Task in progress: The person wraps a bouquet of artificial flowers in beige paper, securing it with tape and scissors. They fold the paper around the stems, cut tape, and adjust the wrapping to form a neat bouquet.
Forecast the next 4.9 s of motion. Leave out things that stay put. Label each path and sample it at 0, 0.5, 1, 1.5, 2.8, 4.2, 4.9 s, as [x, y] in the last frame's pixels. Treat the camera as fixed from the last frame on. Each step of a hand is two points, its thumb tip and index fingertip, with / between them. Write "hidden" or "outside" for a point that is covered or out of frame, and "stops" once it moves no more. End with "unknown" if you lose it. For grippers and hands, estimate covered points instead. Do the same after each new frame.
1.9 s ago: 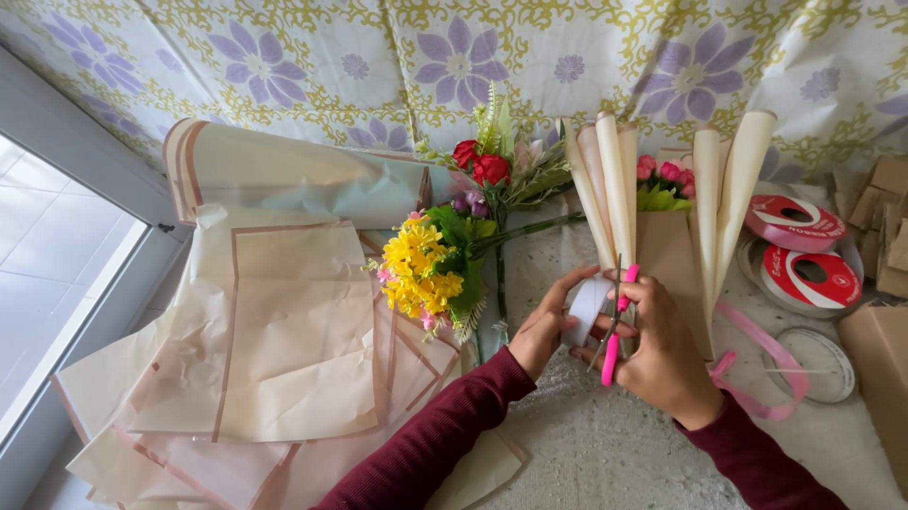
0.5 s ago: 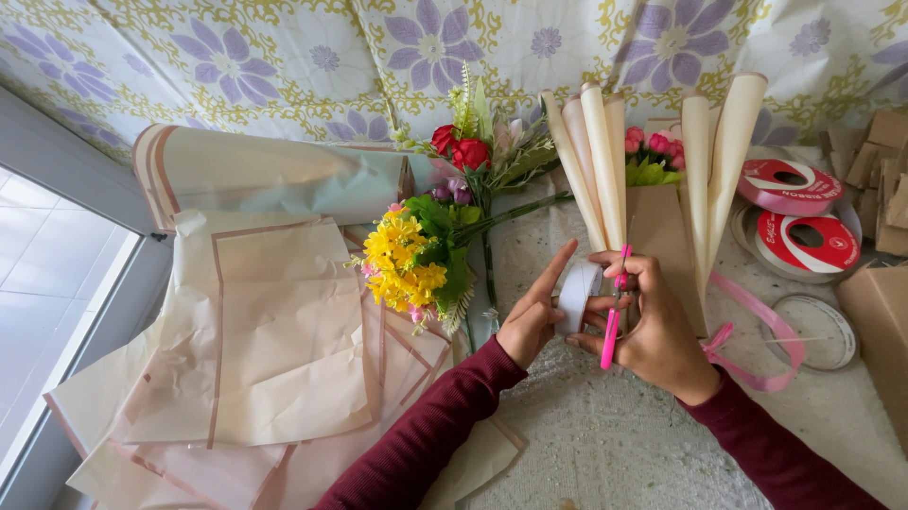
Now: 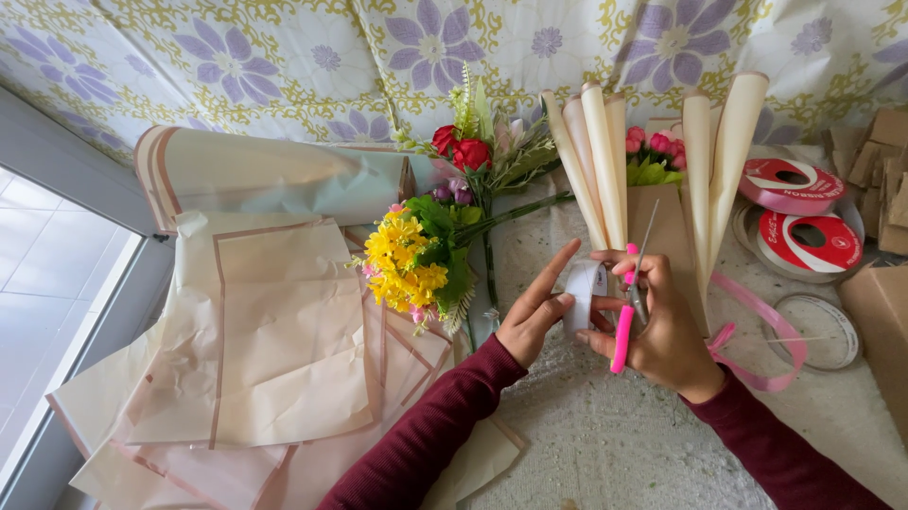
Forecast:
pink-handled scissors: [630, 300] [633, 299] [631, 299] [627, 302] [622, 307] [611, 298] [617, 302]
left hand: [563, 301]/[574, 242] [561, 308]/[578, 245] [562, 312]/[578, 247] [564, 309]/[579, 245] [563, 301]/[575, 252] [575, 301]/[591, 265] [583, 303]/[598, 274]
right hand: [576, 341]/[615, 277] [576, 335]/[627, 278] [571, 334]/[620, 280] [567, 336]/[618, 287] [568, 332]/[617, 291] [571, 312]/[612, 285] [569, 324]/[617, 288]

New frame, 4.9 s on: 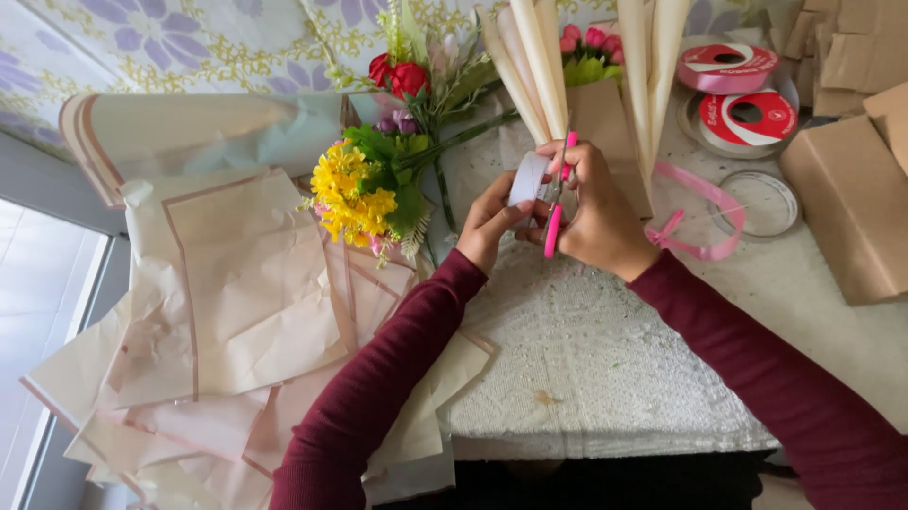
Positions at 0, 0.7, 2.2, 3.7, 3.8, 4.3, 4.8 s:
pink-handled scissors: [558, 191] [560, 197] [582, 165] [567, 185] [566, 186] [567, 183] [568, 192]
roll of clear tape: [529, 183] [529, 187] [538, 195] [528, 198] stops
left hand: [529, 202]/[542, 173] [529, 203]/[544, 175] [536, 240]/[569, 234] [526, 234]/[558, 217] [526, 230]/[558, 213] [533, 228]/[562, 214] [532, 224]/[556, 209]
right hand: [518, 223]/[554, 175] [515, 235]/[558, 176] [536, 218]/[567, 154] [531, 238]/[547, 170] [529, 242]/[545, 172] [536, 240]/[546, 171] [534, 249]/[551, 172]

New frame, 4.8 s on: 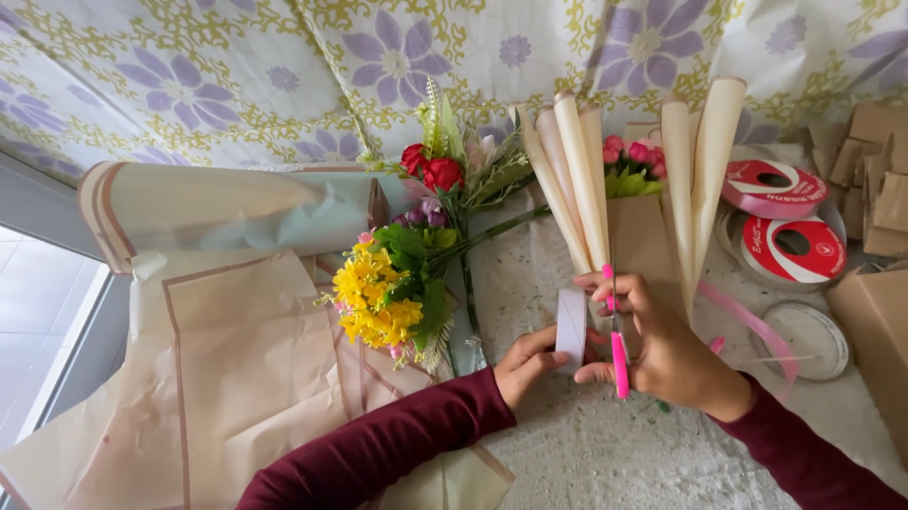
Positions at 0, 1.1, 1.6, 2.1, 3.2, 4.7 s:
pink-handled scissors: [614, 326] [634, 315] [622, 321] [642, 314] [619, 324] [615, 320]
left hand: [572, 353]/[598, 336] [564, 369]/[604, 344] [571, 370]/[573, 378] [566, 366]/[581, 375] [565, 361]/[579, 370] [563, 355]/[581, 366]

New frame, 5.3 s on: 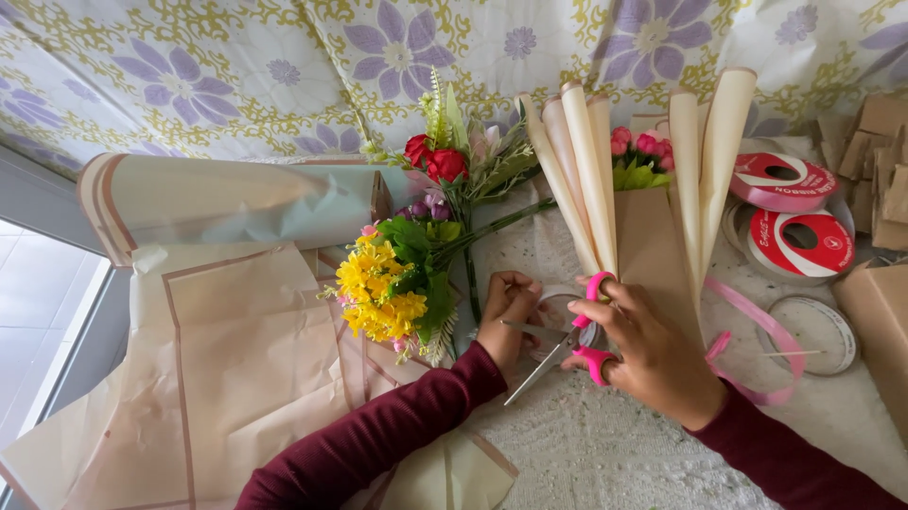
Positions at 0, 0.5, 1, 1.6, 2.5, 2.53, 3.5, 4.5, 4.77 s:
pink-handled scissors: [572, 340] [557, 362] [563, 374] hidden hidden hidden hidden [551, 404] [551, 404]
roll of clear tape: [562, 320] [544, 347] stops
beige wrapping paper sheet: [255, 361] [255, 361] [255, 361] [255, 361] [298, 371] [297, 368] [265, 379] [555, 241] [596, 211]
left hand: [532, 286]/[529, 287] [513, 286]/[521, 279] [561, 310]/[525, 268] [393, 395]/[392, 376] [257, 388]/[232, 379] [257, 386]/[236, 378] [177, 421]/[216, 437] [458, 175]/[421, 135] [542, 137]/[531, 102]
right hand: [605, 350]/[580, 305] [539, 417]/[583, 388] [576, 391]/[594, 409] [475, 421]/[494, 413] [326, 389]/[309, 375] [321, 393]/[302, 380] [344, 391]/[321, 381] [651, 271]/[618, 247] [704, 180]/[716, 117]

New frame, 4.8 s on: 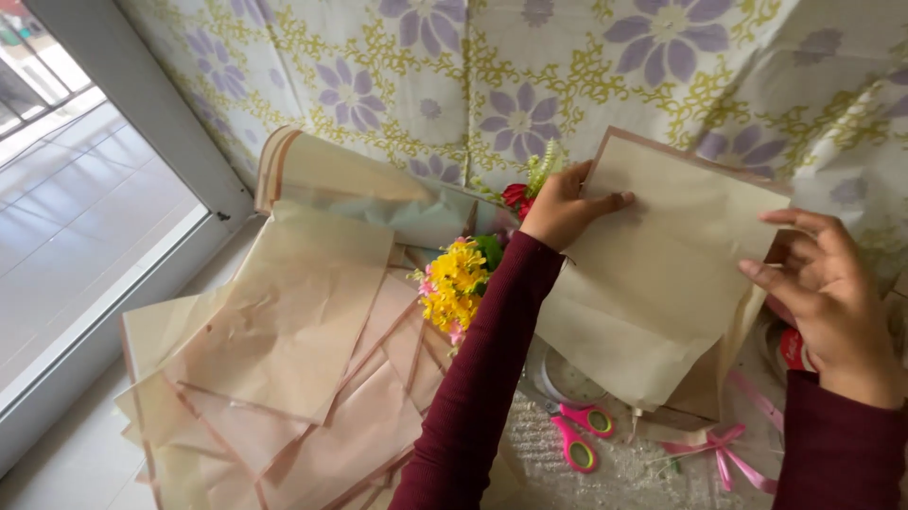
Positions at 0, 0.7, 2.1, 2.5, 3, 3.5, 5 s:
beige wrapping paper sheet: [655, 266] [694, 227] [681, 266] [676, 289] [666, 321] [645, 327] [666, 224]
left hand: [631, 200]/[626, 176] [609, 157]/[610, 193] [642, 209]/[651, 203] [659, 238]/[680, 224] [677, 277]/[697, 271] [687, 221]/[673, 249] [559, 139]/[572, 150]
right hand: [747, 264]/[765, 221] [821, 261]/[841, 256] [755, 259]/[772, 228] [772, 239]/[795, 222] [737, 251]/[750, 249] [721, 254]/[722, 258] [728, 297]/[822, 216]

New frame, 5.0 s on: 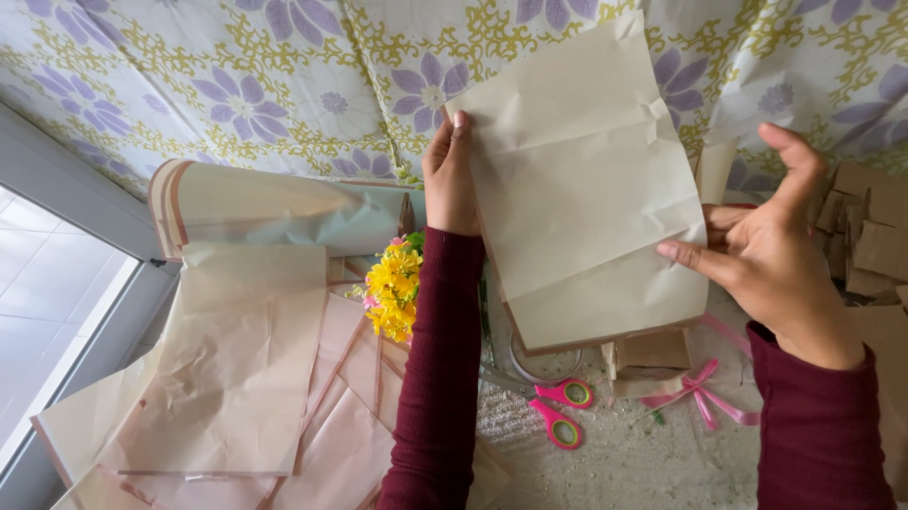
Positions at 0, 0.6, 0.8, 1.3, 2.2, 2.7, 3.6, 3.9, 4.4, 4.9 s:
beige wrapping paper sheet: [585, 191] [651, 221] [651, 201] [606, 237] [593, 189] [588, 185] [599, 221] [594, 216] [599, 222] [618, 223]
left hand: [460, 114]/[478, 124] [574, 180]/[517, 216] [585, 180]/[569, 168] [596, 192]/[587, 178] [580, 145]/[550, 120] [572, 141]/[559, 124] [603, 198]/[604, 176] [621, 212]/[609, 174] [630, 220]/[615, 167] [629, 215]/[607, 173]
right hand: [666, 252]/[742, 147] [726, 202]/[842, 144] [723, 207]/[838, 148] [655, 256]/[751, 182] [494, 393]/[506, 386] [492, 360]/[499, 339] [646, 236]/[670, 206] [636, 227]/[660, 225] [668, 216]/[672, 223] [742, 190]/[738, 198]

